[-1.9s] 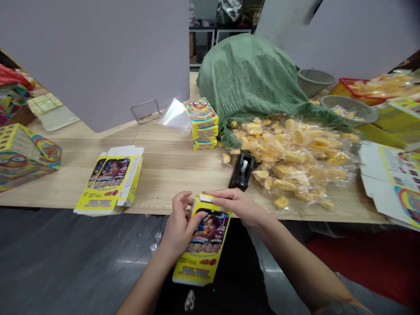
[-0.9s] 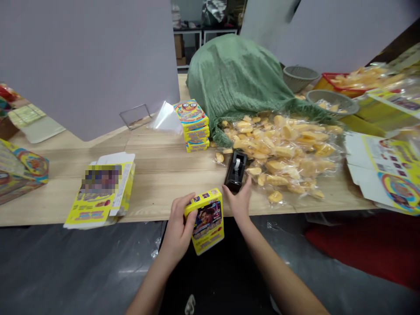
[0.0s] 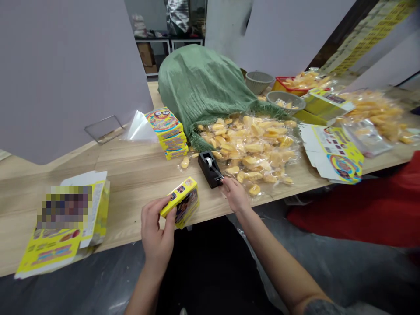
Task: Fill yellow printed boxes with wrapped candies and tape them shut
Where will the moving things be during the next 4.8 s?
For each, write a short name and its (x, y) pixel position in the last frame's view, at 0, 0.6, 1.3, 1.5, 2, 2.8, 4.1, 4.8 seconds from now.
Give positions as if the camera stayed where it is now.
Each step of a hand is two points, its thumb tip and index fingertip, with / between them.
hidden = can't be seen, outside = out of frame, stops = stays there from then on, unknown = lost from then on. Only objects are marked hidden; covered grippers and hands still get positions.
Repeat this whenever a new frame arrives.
yellow printed candy box: (182, 203) (182, 195) (179, 194) (182, 193) (184, 198) (181, 203) (162, 211) (163, 215)
wrapped yellow candy: hidden hidden hidden hidden hidden hidden (190, 147) (194, 204)
left hand: (172, 210)/(169, 199) (173, 207)/(173, 200) (174, 208)/(175, 201) (174, 209)/(178, 204) (182, 213)/(186, 201) (150, 210)/(148, 192) unknown
right hand: (225, 177)/(223, 182) (223, 185)/(223, 190) (218, 190)/(220, 196) (201, 202)/(200, 208) (187, 200)/(190, 208) (190, 199)/(196, 187) (191, 143)/(190, 148) (193, 211)/(189, 194)

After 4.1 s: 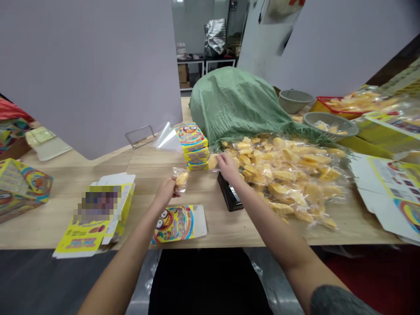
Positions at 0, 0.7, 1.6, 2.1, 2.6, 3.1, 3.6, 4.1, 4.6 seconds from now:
wrapped yellow candy: (213, 162) (209, 223) hidden hidden hidden hidden hidden hidden hidden
wrapped yellow candy: hidden hidden hidden hidden hidden (209, 228) (205, 235) (201, 229) hidden
wrapped yellow candy: hidden hidden hidden hidden hidden (244, 181) (204, 217) (201, 214) hidden
right hand: (214, 159)/(212, 163) (207, 231)/(205, 211) (193, 218)/(190, 226) (197, 220)/(196, 222) (287, 171)/(280, 168) (258, 190)/(253, 183) (213, 235)/(201, 228) (202, 229)/(198, 220) (199, 215)/(194, 214)

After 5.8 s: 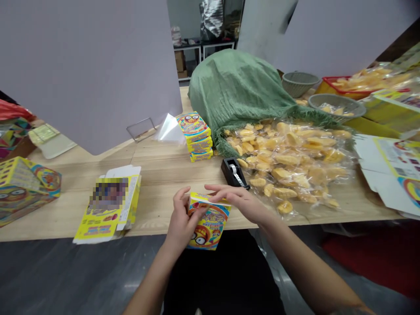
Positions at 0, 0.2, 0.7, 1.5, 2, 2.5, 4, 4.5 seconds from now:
yellow printed candy box: (207, 222) (205, 224) (207, 230) (202, 222) (197, 195) (199, 194) (208, 193) (199, 172)
black tape dispenser: (235, 174) (235, 174) (235, 174) (235, 174) (234, 175) (228, 176) (227, 179) (227, 179)
left hand: (202, 207)/(188, 189) (202, 209)/(187, 190) (203, 214)/(191, 189) (194, 209)/(192, 202) (191, 202)/(187, 191) (193, 199)/(192, 191) (201, 200)/(206, 189) (172, 208)/(171, 195)
right hand: (219, 200)/(209, 201) (209, 205)/(199, 192) (213, 204)/(202, 198) (220, 205)/(213, 200) (234, 189)/(251, 177) (235, 176)/(237, 180) (215, 194)/(222, 179) (203, 155)/(199, 143)

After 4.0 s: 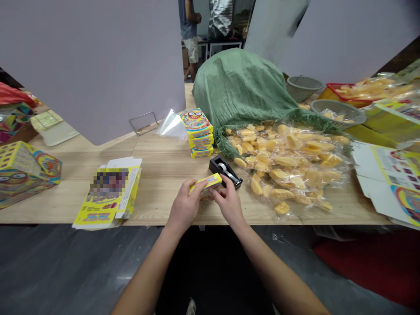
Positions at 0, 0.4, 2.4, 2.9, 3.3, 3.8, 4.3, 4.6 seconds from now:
yellow printed candy box: (206, 186) (201, 166) (198, 116) stops
yellow printed candy box: (106, 196) (106, 196) (99, 200) (175, 195) (201, 199) (207, 216) (205, 228) (201, 229)
left hand: (199, 194)/(204, 183) (170, 200)/(170, 187) (131, 198)/(121, 182) (173, 213)/(162, 194) (198, 214)/(200, 200) (201, 204)/(189, 185) (196, 202)/(195, 200) (196, 196)/(184, 189)
right hand: (213, 188)/(220, 175) (204, 149)/(200, 138) unknown

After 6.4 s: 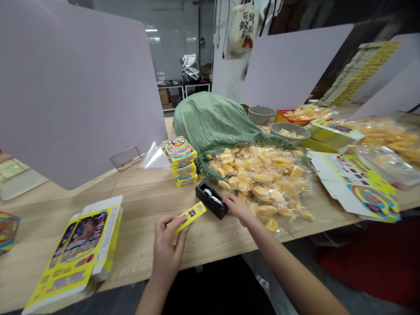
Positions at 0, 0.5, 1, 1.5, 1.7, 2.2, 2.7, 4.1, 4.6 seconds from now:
yellow printed candy box: (190, 217) (184, 217) (190, 219) (183, 220) (181, 233) (174, 235) (178, 234) (171, 238) (168, 238)
wrapped yellow candy: hidden hidden hidden hidden hidden hidden (235, 220) (204, 230) (196, 229)
left hand: (180, 226)/(181, 218) (178, 221)/(177, 213) (180, 228)/(182, 218) (178, 233)/(186, 215) (167, 232)/(171, 212) (177, 241)/(178, 226) (235, 219)/(230, 208) (186, 259)/(181, 222) (186, 257)/(181, 222)
right hand: (222, 198)/(222, 201) (229, 204)/(230, 212) (203, 217)/(203, 202) (189, 219)/(195, 200) (193, 221)/(203, 197) (212, 241)/(205, 230) (256, 221)/(245, 212) (206, 247)/(197, 232) (204, 227)/(199, 224)

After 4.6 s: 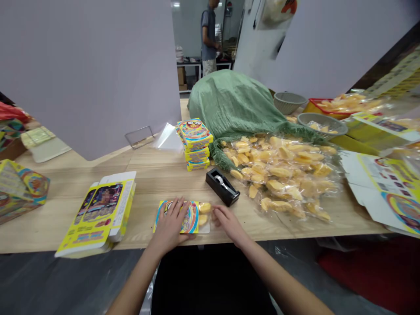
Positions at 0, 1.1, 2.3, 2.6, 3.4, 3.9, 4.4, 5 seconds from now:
yellow printed candy box: (178, 217) (188, 215) (179, 217) (181, 219) (211, 224) (211, 241) (211, 238) (213, 245)
wrapped yellow candy: hidden (232, 185) (205, 224) hidden hidden hidden hidden hidden
wrapped yellow candy: hidden (272, 179) (203, 213) hidden hidden hidden hidden hidden
left hand: (191, 236)/(190, 204) (229, 188)/(233, 186) (192, 233)/(188, 204) (192, 243)/(191, 204) (197, 215)/(189, 194) (200, 217)/(189, 202) (203, 221)/(192, 199) (204, 225)/(199, 206)
right hand: (213, 212)/(207, 209) (285, 178)/(280, 176) (210, 227)/(205, 210) (201, 214)/(197, 215) (229, 198)/(215, 195) (228, 217)/(214, 214) (215, 211)/(206, 204) (220, 204)/(221, 206)

